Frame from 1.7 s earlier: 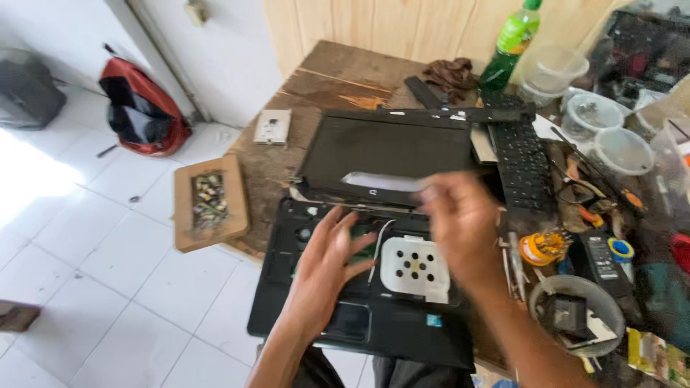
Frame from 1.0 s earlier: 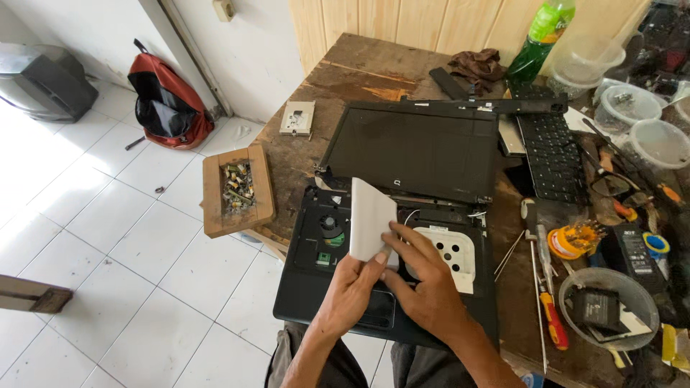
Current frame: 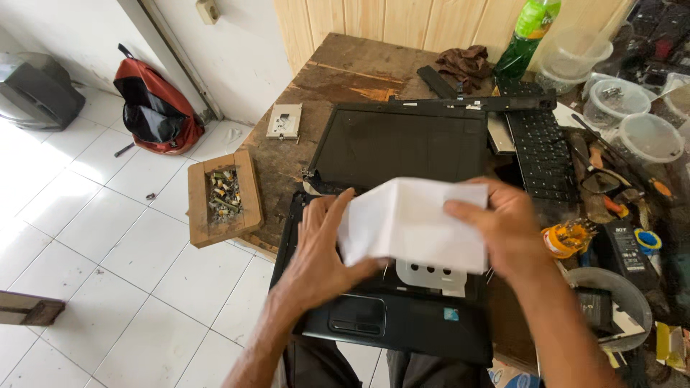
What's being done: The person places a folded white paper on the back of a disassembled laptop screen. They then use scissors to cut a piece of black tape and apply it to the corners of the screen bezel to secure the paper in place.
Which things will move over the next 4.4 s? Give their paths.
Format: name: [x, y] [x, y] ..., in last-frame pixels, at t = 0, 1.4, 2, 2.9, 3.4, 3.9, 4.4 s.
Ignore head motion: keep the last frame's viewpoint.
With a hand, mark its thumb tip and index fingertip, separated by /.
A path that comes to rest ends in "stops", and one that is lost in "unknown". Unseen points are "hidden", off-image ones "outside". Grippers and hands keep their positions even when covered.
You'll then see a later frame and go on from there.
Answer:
white envelope: [415, 224] [403, 205] [391, 225] [391, 227] [515, 208] [646, 189] [646, 189]
white paper sheet with green print: hidden hidden hidden hidden [364, 199] [399, 242] [382, 258]
left hand: [389, 268]/[352, 195] [349, 215]/[347, 209] [360, 227]/[354, 216] [375, 259]/[361, 273] [345, 227]/[349, 242] [388, 258]/[368, 280] [328, 221]/[339, 237]
right hand: [448, 213]/[454, 199] [459, 198]/[465, 190] [454, 249]/[417, 226] [431, 238]/[421, 228] unknown

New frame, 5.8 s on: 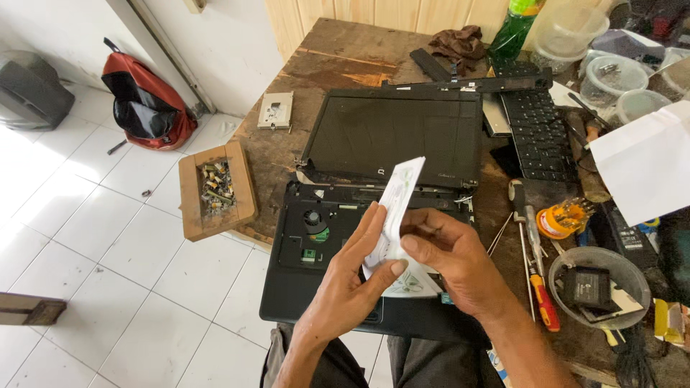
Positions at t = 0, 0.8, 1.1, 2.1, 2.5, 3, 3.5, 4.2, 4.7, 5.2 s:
white paper sheet with green print: [399, 228] [383, 224] [368, 216] [390, 235] [391, 230] [380, 246] [369, 195] [409, 119] [394, 123] [396, 128]
left hand: [400, 271]/[385, 214] [342, 235]/[348, 233] [336, 236]/[338, 230] [357, 236]/[354, 224] [333, 232]/[330, 230] [358, 238]/[349, 229] [321, 181]/[314, 186] [333, 133]/[340, 120] [341, 149]/[338, 131] [344, 149]/[332, 133]
right hand: [402, 249]/[391, 233] [430, 220]/[424, 206] [407, 218]/[423, 194] [414, 266]/[401, 230] [416, 239]/[415, 218] [401, 275]/[384, 234] [425, 232]/[422, 192] [467, 120]/[486, 101] [449, 131]/[459, 117] [454, 144]/[466, 134]

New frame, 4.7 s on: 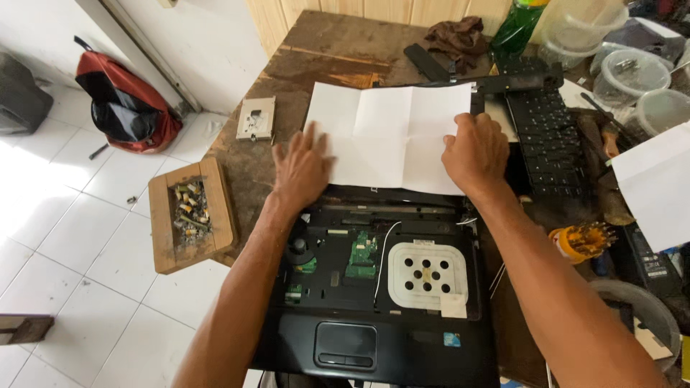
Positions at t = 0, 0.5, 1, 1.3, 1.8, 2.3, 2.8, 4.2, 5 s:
white envelope: [658, 183] [658, 183] [658, 183] [658, 183] [658, 183] [658, 183] [658, 183] [658, 183] outside
left hand: [330, 165]/[326, 144] [332, 167]/[319, 147] [334, 168]/[321, 147] [365, 172]/[356, 139] [408, 189]/[390, 157] [411, 189]/[387, 156] [415, 189]/[386, 154] [404, 208]/[393, 172] [350, 122]/[393, 153]
right hand: [449, 143]/[460, 127] [456, 159]/[469, 146] [462, 169]/[473, 151] [465, 167]/[472, 149] [461, 180]/[466, 155] [466, 176]/[467, 153] [465, 183]/[467, 161] outside outside

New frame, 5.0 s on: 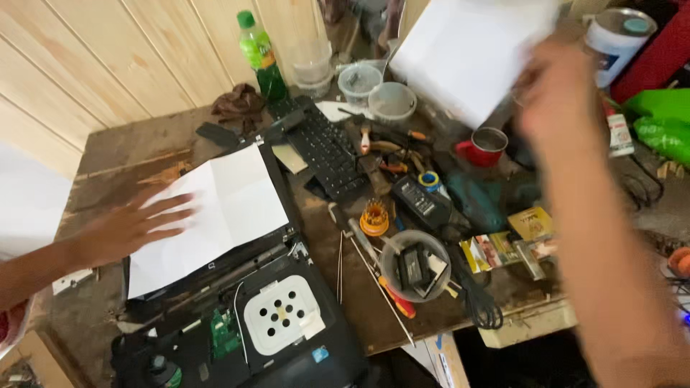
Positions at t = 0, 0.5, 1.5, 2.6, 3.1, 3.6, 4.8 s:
white envelope: [474, 52] [513, 235] [496, 232] stops
red-handled scissors: hidden [453, 105] [453, 105] [453, 105] [453, 105] [453, 105] [463, 87]
clear plastic bag: hidden [496, 104] [519, 49] [501, 80] [501, 80] hidden hidden
left hand: [156, 226]/[202, 234] [201, 263]/[227, 207] [196, 244]/[225, 191] [203, 241]/[229, 266] [198, 243]/[230, 266] [198, 237]/[230, 265] [196, 235]/[230, 264]
right hand: [516, 68]/[535, 50] [545, 210]/[539, 187] [513, 83]/[520, 85] [444, 121]/[457, 119] [440, 113]/[460, 107] [444, 73]/[463, 70] [494, 14]/[500, 26]

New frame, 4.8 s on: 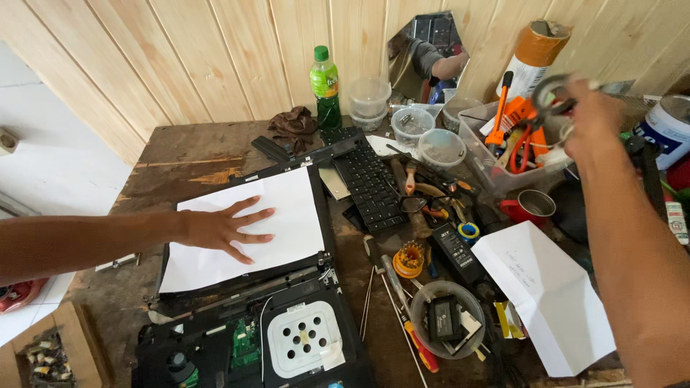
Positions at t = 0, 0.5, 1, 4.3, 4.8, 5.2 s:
roll of black tape: [553, 96] [555, 95] [522, 104] outside outside outside
red-handled scissors: [523, 142] [541, 106] [535, 103] hidden [306, 352] [298, 364]
left hand: [237, 238]/[265, 273] [250, 254]/[278, 254] [480, 205]/[454, 164] outside outside outside
right hand: [568, 78]/[572, 90] [576, 81]/[573, 82] [536, 107]/[533, 104] [459, 151]/[442, 151] [309, 368]/[307, 324] [309, 382]/[296, 342]

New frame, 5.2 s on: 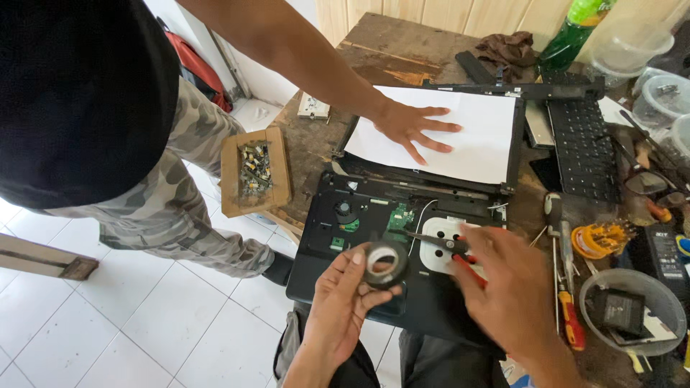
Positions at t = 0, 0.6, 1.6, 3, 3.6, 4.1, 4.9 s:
roll of black tape: [382, 263] [395, 284] [411, 291] [417, 284] [417, 284] [430, 284] [371, 284]
left hand: [361, 260]/[379, 253] [384, 293]/[388, 265] [393, 310]/[406, 290] [393, 310]/[395, 293] [389, 312]/[394, 317] [384, 293]/[385, 278] [368, 314]/[373, 293]
right hand: [451, 271]/[455, 233] [411, 315]/[400, 296] [439, 306]/[423, 295] [432, 315]/[420, 305] [422, 317]/[417, 305] [460, 301]/[438, 289] [381, 325]/[378, 303]

